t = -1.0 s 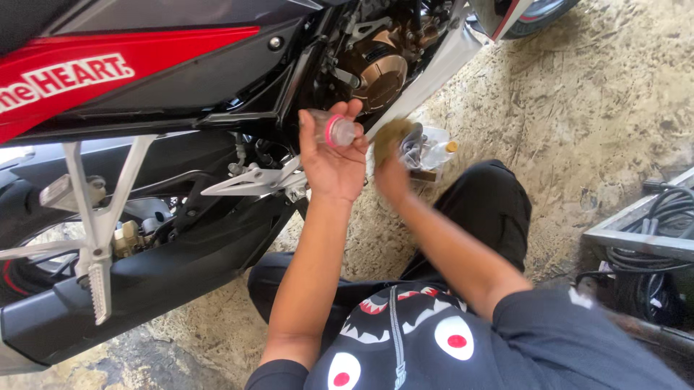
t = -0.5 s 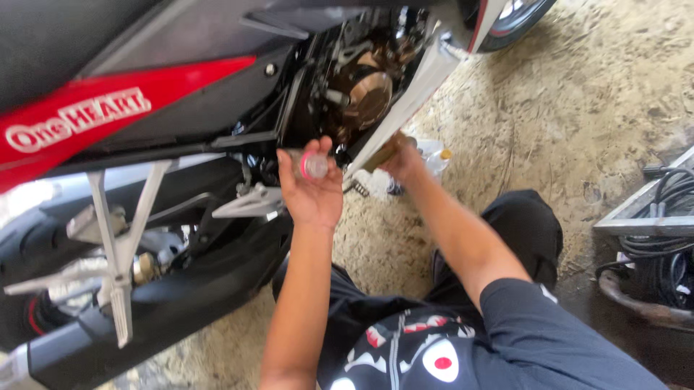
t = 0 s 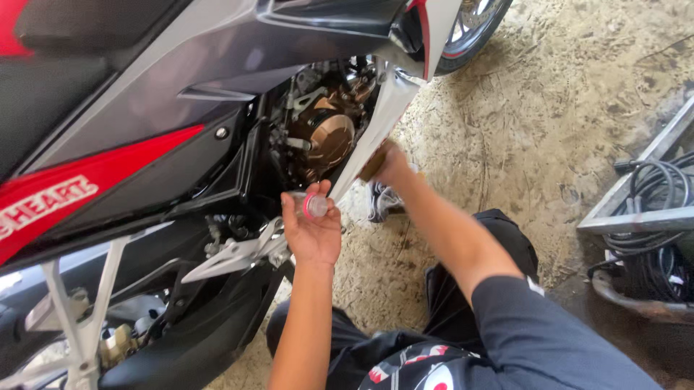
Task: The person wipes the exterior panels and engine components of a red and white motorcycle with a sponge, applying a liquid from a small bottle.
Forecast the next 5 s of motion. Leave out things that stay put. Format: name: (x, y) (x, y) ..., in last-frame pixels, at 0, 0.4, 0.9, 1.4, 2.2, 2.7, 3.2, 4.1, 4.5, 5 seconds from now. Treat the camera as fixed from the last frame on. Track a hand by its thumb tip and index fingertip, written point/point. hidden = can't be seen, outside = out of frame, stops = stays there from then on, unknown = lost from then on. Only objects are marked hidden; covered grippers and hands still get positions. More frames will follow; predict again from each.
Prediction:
small clear bottle with pink ring: (310, 205) (320, 198) (341, 182) (331, 189) (351, 191) (360, 211) (374, 211) (378, 206) (383, 200) (367, 201)
yellow-brown sponge: (375, 161) (409, 113) (362, 188) (374, 176) (421, 133) (387, 176) (387, 169) (393, 181) stops
left hand: (282, 196)/(315, 188) (295, 192)/(323, 185) (314, 170)/(347, 167) (302, 178)/(335, 172) (328, 179)/(357, 176) (338, 202)/(362, 197) (354, 200)/(377, 198) (360, 197)/(385, 198) (369, 192)/(381, 207) (354, 191)/(369, 201)
right hand: (379, 142)/(369, 142) (416, 98)/(409, 107) (359, 177)/(348, 178) (371, 169)/(361, 170) (440, 144)/(435, 145) (400, 185)/(400, 179) (397, 171)/(401, 165) (395, 193)/(391, 177) (382, 208)/(378, 189) (399, 184)/(400, 176)

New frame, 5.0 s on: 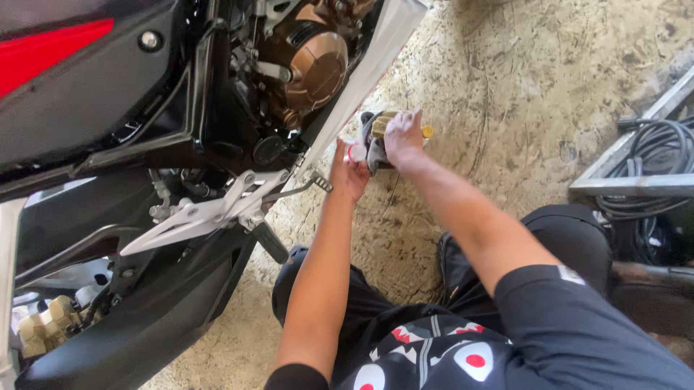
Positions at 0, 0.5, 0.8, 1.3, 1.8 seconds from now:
small clear bottle with pink ring: (354, 153) (393, 137) (404, 111) outside hidden
yellow-brown sponge: (385, 124) (420, 115) (446, 78) hidden hidden
left hand: (338, 140)/(356, 152) (379, 124)/(398, 124) (387, 96)/(417, 97) outside unknown
right hand: (391, 133)/(393, 124) (425, 116)/(432, 107) (440, 97)/(447, 72) unknown

